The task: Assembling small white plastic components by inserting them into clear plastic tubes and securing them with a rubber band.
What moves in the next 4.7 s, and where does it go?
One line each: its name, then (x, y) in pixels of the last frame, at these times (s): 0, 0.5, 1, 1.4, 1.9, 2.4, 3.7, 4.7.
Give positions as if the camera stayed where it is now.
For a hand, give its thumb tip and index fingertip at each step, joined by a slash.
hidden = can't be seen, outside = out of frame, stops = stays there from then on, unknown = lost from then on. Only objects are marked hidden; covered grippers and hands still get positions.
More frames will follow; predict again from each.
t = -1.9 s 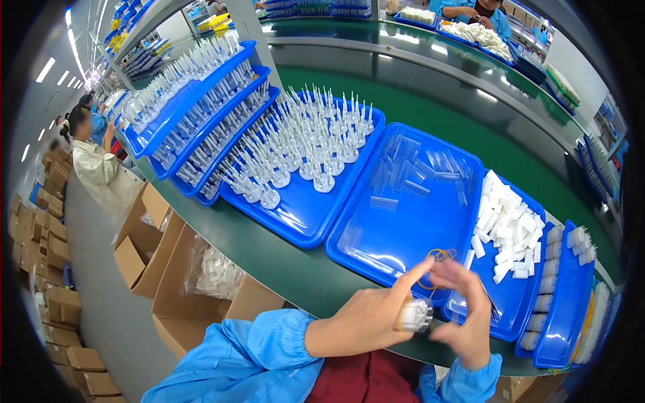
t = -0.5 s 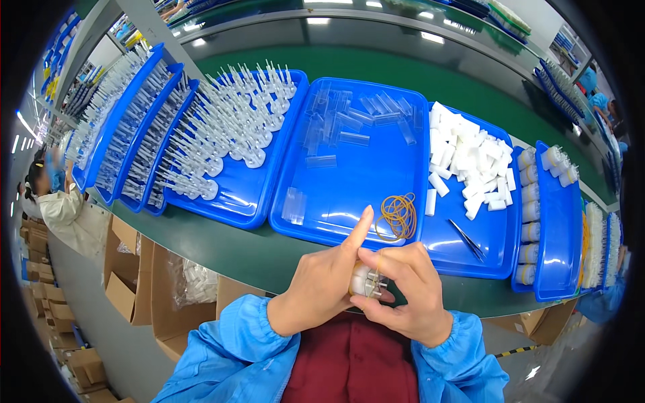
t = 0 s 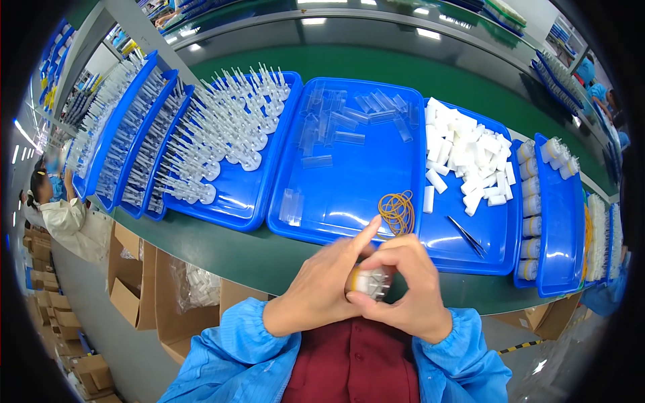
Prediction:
bundled white plastic assembly: (369, 282) (381, 283) (380, 274) (416, 283) (575, 184) (565, 162) (571, 166) (571, 166)
orange rubber band: (355, 280) (382, 289) (381, 274) (408, 272) hidden hidden hidden hidden
white pronged plastic base: hidden hidden hidden hidden hidden hidden (250, 144) (367, 272)
left hand: (370, 294)/(367, 214) (367, 313)/(370, 248) (373, 298)/(370, 247) (382, 290)/(383, 247) (370, 273)/(373, 244) (373, 271)/(374, 243) (250, 165)/(251, 154) (358, 291)/(364, 278)
right hand: (357, 292)/(371, 264) (384, 313)/(394, 251) (388, 302)/(390, 248) (408, 297)/(427, 250) (572, 185)/(582, 170) (559, 169)/(566, 147) (463, 168)/(461, 161) (421, 219)/(428, 205)

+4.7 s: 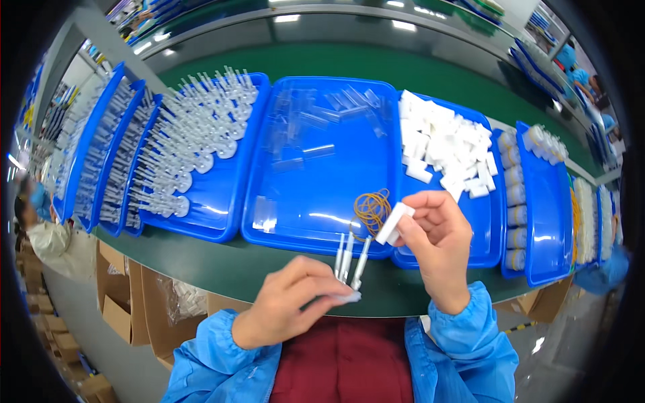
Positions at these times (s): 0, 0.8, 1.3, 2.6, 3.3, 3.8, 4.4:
white pronged plastic base: (348, 277) (340, 264) (345, 265) (345, 264) (350, 264) (352, 270) (354, 270)
white plastic sleeve: (395, 223) (353, 259) (356, 261) (357, 261) hidden hidden hidden
white plastic sleeve: hidden hidden hidden (417, 177) (368, 262) (366, 243) (368, 262)
left hand: (340, 296)/(345, 284) (340, 286)/(349, 275) (335, 292)/(354, 281) (342, 285)/(350, 277) (342, 293)/(356, 281) (343, 307)/(362, 288) (340, 307)/(360, 292)
right hand: (400, 219)/(407, 204) (422, 194)/(418, 182) (419, 200)/(412, 175) (429, 181)/(420, 169) (369, 273)/(357, 242) (385, 241)/(376, 226) (381, 254)/(367, 246)

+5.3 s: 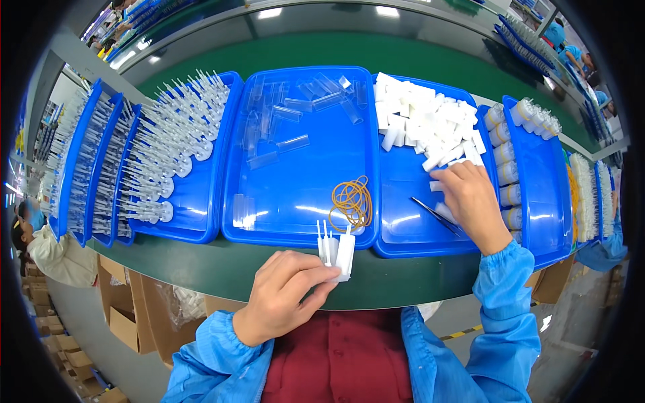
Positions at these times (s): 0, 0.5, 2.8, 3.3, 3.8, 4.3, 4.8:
white pronged plastic base: (334, 258) (344, 257) (362, 269) (341, 247) (342, 249) (345, 258) (345, 265)
white plastic sleeve: (438, 186) (395, 227) (367, 267) hidden hidden hidden hidden
white plastic sleeve: hidden (410, 182) (410, 182) (408, 172) (348, 253) (350, 248) (348, 261)
left hand: (325, 282)/(335, 271) (333, 286)/(350, 275) (345, 286)/(345, 268) (324, 278)/(341, 263) (327, 284)/(347, 266) (331, 292)/(349, 276) (333, 283)/(328, 269)
right hand: (454, 187)/(442, 175) (387, 231)/(391, 195) (382, 255)/(367, 244) (411, 180)/(411, 164) (357, 257)/(351, 236) (367, 233)/(357, 218) (350, 271)/(349, 245)

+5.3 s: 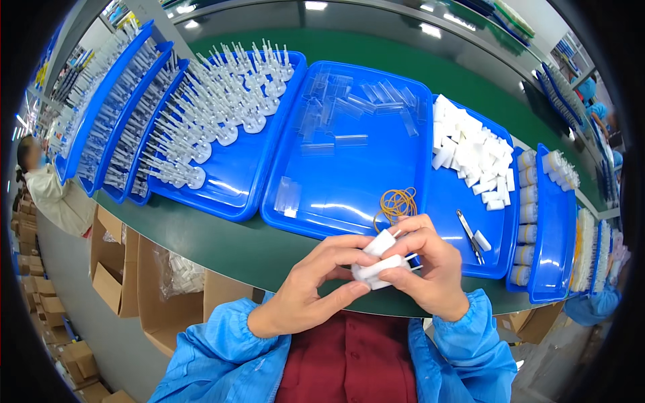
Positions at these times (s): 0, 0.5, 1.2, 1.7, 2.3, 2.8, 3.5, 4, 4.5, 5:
white pronged plastic base: (379, 263) (324, 229) (337, 245) (346, 245) (347, 246) (346, 251) (357, 259) (351, 258) (308, 236) (322, 241)
clear plastic tube: (351, 141) (351, 145) (381, 227) (383, 234) (374, 254) (370, 255) (371, 264) (363, 266) hidden hidden
clear plastic tube: (317, 149) (317, 149) (317, 149) (317, 149) (317, 149) (317, 149) (317, 149) (317, 149) (316, 154) (360, 213)
left hand: (360, 285)/(370, 259) (306, 249)/(314, 221) (328, 265)/(334, 238) (343, 260)/(345, 237) (347, 262)/(348, 243) (350, 270)/(352, 250) (335, 283)/(321, 262) (337, 284)/(339, 250) (305, 259)/(302, 229) (317, 261)/(318, 233)
right hand: (378, 277)/(386, 253) (356, 151)/(354, 140) (369, 237)/(395, 212) (390, 246)/(404, 224) (379, 263)/(398, 269) (382, 260)/(392, 256) (384, 258)/(384, 234) (371, 279)/(368, 249) (333, 160)/(327, 153) (353, 223)/(366, 182)

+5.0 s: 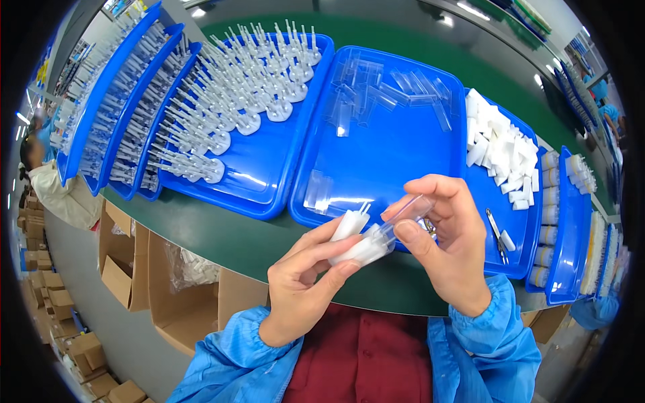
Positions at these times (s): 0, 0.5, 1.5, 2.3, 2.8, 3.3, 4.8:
white pronged plastic base: (358, 243) (365, 244) (384, 255) (311, 236) (331, 245) (371, 250) (353, 256)
clear plastic tube: (405, 216) (405, 240) (409, 253) hidden hidden hidden hidden
clear plastic tube: hidden hidden (326, 195) (326, 195) (380, 195) (420, 235) (377, 255)
left hand: (352, 264)/(354, 235) (361, 264)/(363, 238) (368, 277)/(371, 245) (304, 260)/(294, 222) (326, 267)/(323, 239) (366, 271)/(367, 244) (336, 281)/(333, 247)
right hand: (398, 226)/(411, 182) (400, 248)/(415, 217) (407, 254)/(419, 223) (362, 199)/(352, 190) (375, 200)/(377, 175) (410, 231)/(433, 210) (365, 261)/(366, 228)

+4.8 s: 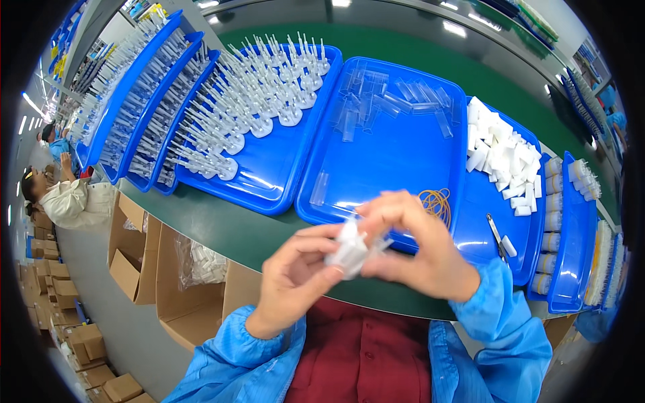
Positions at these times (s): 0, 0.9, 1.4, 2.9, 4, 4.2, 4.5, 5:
white pronged plastic base: (353, 250) (363, 245) (368, 251) (364, 257) (365, 247) (368, 249) (366, 255) (374, 241)
clear plastic tube: (319, 188) (410, 220) (404, 257) (378, 265) hidden hidden hidden hidden
clear plastic tube: hidden hidden hidden hidden (408, 233) (404, 246) (400, 257) hidden
left hand: (336, 273)/(334, 241) (348, 265)/(354, 237) (366, 268)/(368, 249) (352, 277)/(360, 248) (358, 262)/(361, 239) (363, 265)/(366, 242) (370, 263)/(373, 245) (358, 260)/(363, 235)
right hand: (363, 255)/(365, 222) (406, 219)/(423, 188) (388, 261)/(414, 235) (376, 280)/(380, 251) (391, 233)/(410, 216) (387, 249)/(416, 227) (383, 261)/(415, 236) (382, 250)/(401, 216)

